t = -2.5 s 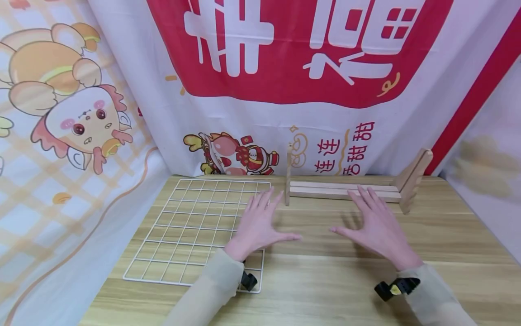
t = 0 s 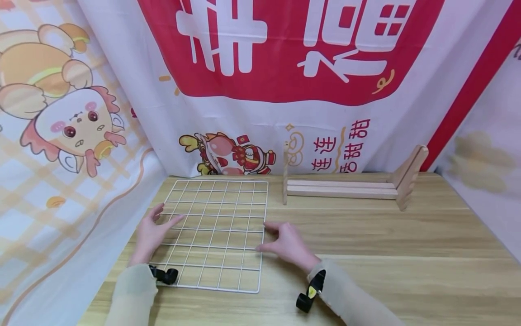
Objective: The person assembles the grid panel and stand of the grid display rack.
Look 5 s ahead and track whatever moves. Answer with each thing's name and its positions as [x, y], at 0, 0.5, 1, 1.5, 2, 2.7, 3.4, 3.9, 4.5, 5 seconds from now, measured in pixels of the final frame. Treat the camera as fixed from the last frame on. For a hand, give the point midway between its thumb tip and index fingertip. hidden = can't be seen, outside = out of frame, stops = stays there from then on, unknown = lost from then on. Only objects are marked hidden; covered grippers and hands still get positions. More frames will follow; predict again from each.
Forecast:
white wire grid panel: [204, 229] [205, 229] [214, 229] [222, 230] [222, 230] [222, 229] [220, 220] [218, 214] [220, 200] [222, 195]
left hand: [168, 208] [164, 211] [167, 212] [167, 214] [166, 215] [163, 212] [157, 207] [152, 202] [150, 192] [150, 186]
right hand: [255, 235] [256, 233] [266, 233] [272, 233] [273, 234] [280, 225] [280, 217] [279, 209] [281, 198] [283, 194]

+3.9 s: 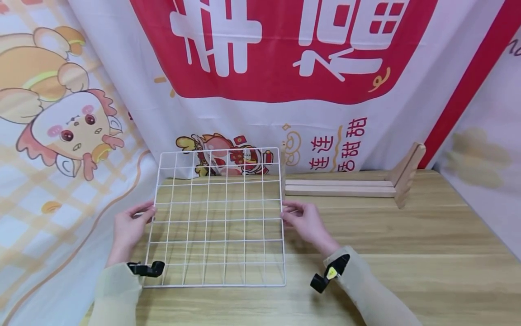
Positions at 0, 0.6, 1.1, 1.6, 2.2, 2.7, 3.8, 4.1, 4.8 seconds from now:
white wire grid panel: [216, 215] [217, 201] [219, 196] [218, 191] [213, 192] stops
left hand: [150, 204] [147, 194] [147, 188] [145, 184] [136, 183] [130, 182] [160, 168] [161, 168] [165, 168]
right hand: [277, 209] [278, 198] [281, 193] [282, 191] [279, 195] [277, 198] stops

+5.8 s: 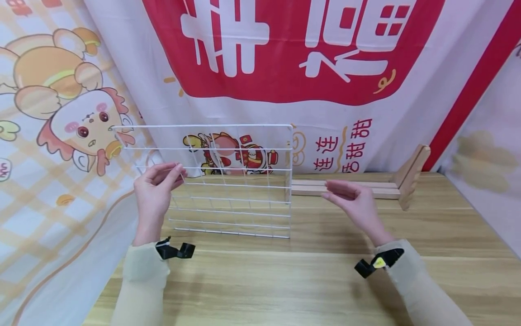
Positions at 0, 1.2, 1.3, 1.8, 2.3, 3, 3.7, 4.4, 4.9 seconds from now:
wooden rack stand: [346, 188] [346, 188] [346, 188] [346, 188] [346, 188] [346, 187] [342, 189] [330, 194] [322, 195]
right hand: [322, 188] [393, 182] [397, 185] [419, 183] [425, 167] [410, 154] [406, 158] [395, 166] [383, 169]

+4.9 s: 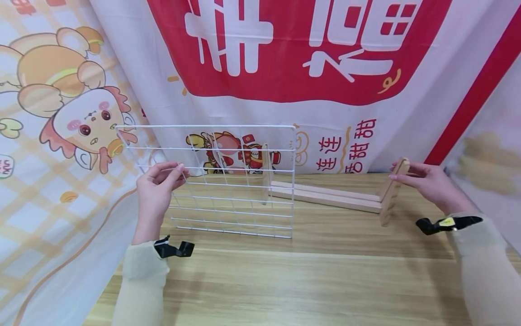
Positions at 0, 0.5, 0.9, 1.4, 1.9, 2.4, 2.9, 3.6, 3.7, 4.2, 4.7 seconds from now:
wooden rack stand: [326, 196] [322, 197] [322, 197] [321, 198] [320, 200] [317, 202] [313, 204] [308, 206] [307, 206] stops
right hand: [387, 170] [383, 171] [383, 170] [383, 171] [383, 173] [380, 174] [375, 176] [369, 177] stops

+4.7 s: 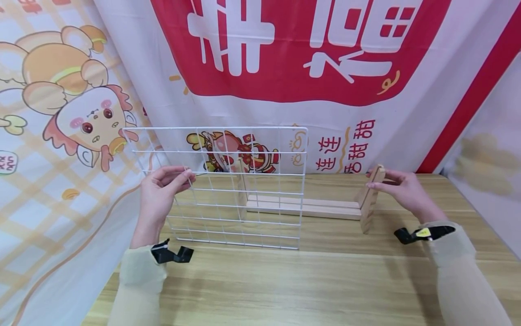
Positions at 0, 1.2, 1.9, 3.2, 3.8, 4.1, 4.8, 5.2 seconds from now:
white wire grid panel: [228, 198] [240, 201] [249, 202] [271, 169] [277, 146] [278, 135] [281, 111] [286, 97]
wooden rack stand: [304, 206] [291, 212] [285, 216] stops
left hand: [185, 170] [197, 171] [207, 171] [229, 134] [233, 107] [234, 95] [240, 66] [244, 52]
right hand: [365, 176] [350, 180] [343, 185] [342, 193] stops

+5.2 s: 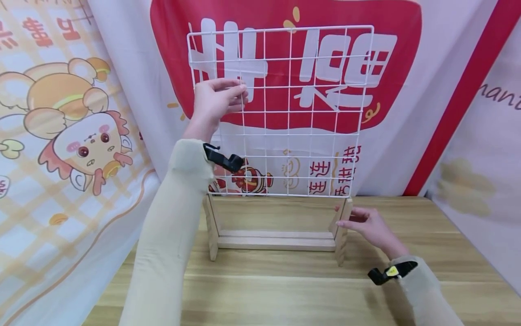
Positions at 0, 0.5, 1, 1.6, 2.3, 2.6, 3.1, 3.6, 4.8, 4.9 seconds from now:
white wire grid panel: [278, 122] [276, 127] [276, 129] [277, 129] [276, 131] [277, 132] [276, 136] [278, 141] [278, 165] [278, 166]
left hand: [240, 83] [237, 88] [237, 90] [237, 92] [236, 95] [235, 96] [235, 99] [236, 105] [237, 128] [236, 128]

